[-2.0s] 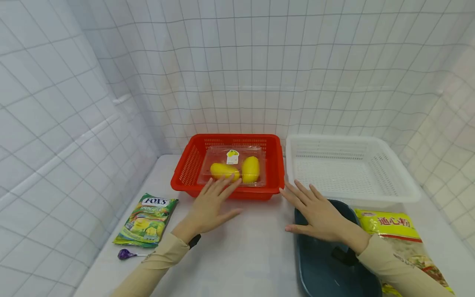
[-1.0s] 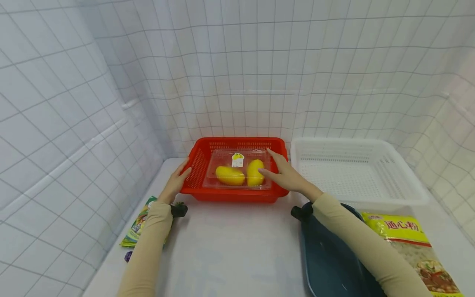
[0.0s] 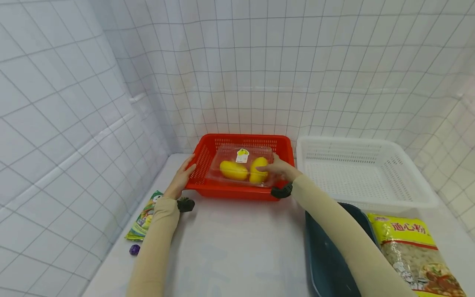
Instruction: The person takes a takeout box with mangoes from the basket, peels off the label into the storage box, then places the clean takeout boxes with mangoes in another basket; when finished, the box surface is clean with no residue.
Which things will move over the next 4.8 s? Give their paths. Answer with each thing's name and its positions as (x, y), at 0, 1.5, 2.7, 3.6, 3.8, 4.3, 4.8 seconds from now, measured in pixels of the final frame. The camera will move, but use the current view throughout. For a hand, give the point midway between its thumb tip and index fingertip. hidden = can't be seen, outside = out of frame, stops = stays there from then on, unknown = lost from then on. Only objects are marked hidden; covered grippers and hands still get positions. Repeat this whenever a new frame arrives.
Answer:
clear plastic takeout box with two mangoes: (241, 167) (299, 171) (247, 236) stops
white and yellow mango sticker label: (242, 155) (301, 158) (245, 224) stops
left hand: (187, 159) (188, 159) (188, 158) (180, 176) (202, 201) (220, 219) (221, 222)
right hand: (257, 160) (333, 169) (275, 231) (274, 231) (274, 232) (275, 232) (266, 218)

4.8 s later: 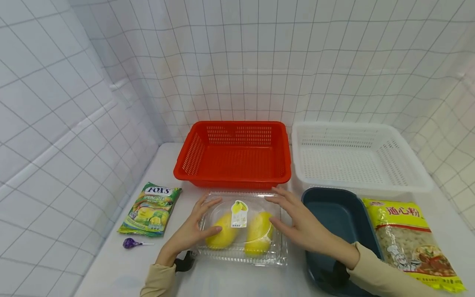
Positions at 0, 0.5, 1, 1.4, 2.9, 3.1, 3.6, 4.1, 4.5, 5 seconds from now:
white and yellow mango sticker label: (239, 214) (239, 214) (238, 214) (238, 214) (238, 211) (238, 209) (297, 201) (327, 205) (325, 212) (328, 228)
right hand: (260, 210) (238, 227) (235, 226) (233, 224) (234, 221) (235, 217) (295, 198) (322, 200) (320, 209) (327, 235)

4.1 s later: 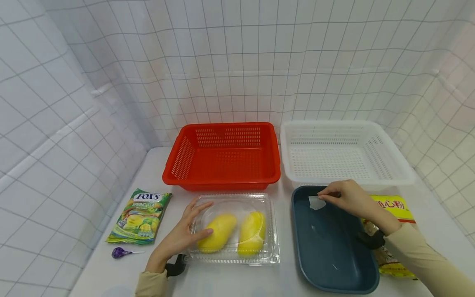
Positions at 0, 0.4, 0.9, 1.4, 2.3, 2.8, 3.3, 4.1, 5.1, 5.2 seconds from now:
clear plastic takeout box with two mangoes: hidden hidden hidden hidden (233, 227) (233, 228) (233, 228) (230, 227) (279, 148) (292, 141)
white and yellow mango sticker label: (317, 202) (316, 210) (319, 225) (320, 228) stops
right hand: (312, 198) (310, 207) (318, 232) (317, 235) (383, 144) (386, 147) stops

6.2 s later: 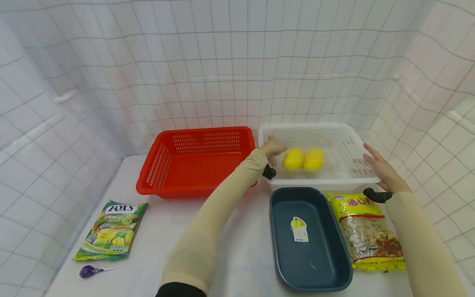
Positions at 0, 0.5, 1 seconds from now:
left hand: (270, 140) (275, 149) (273, 139)

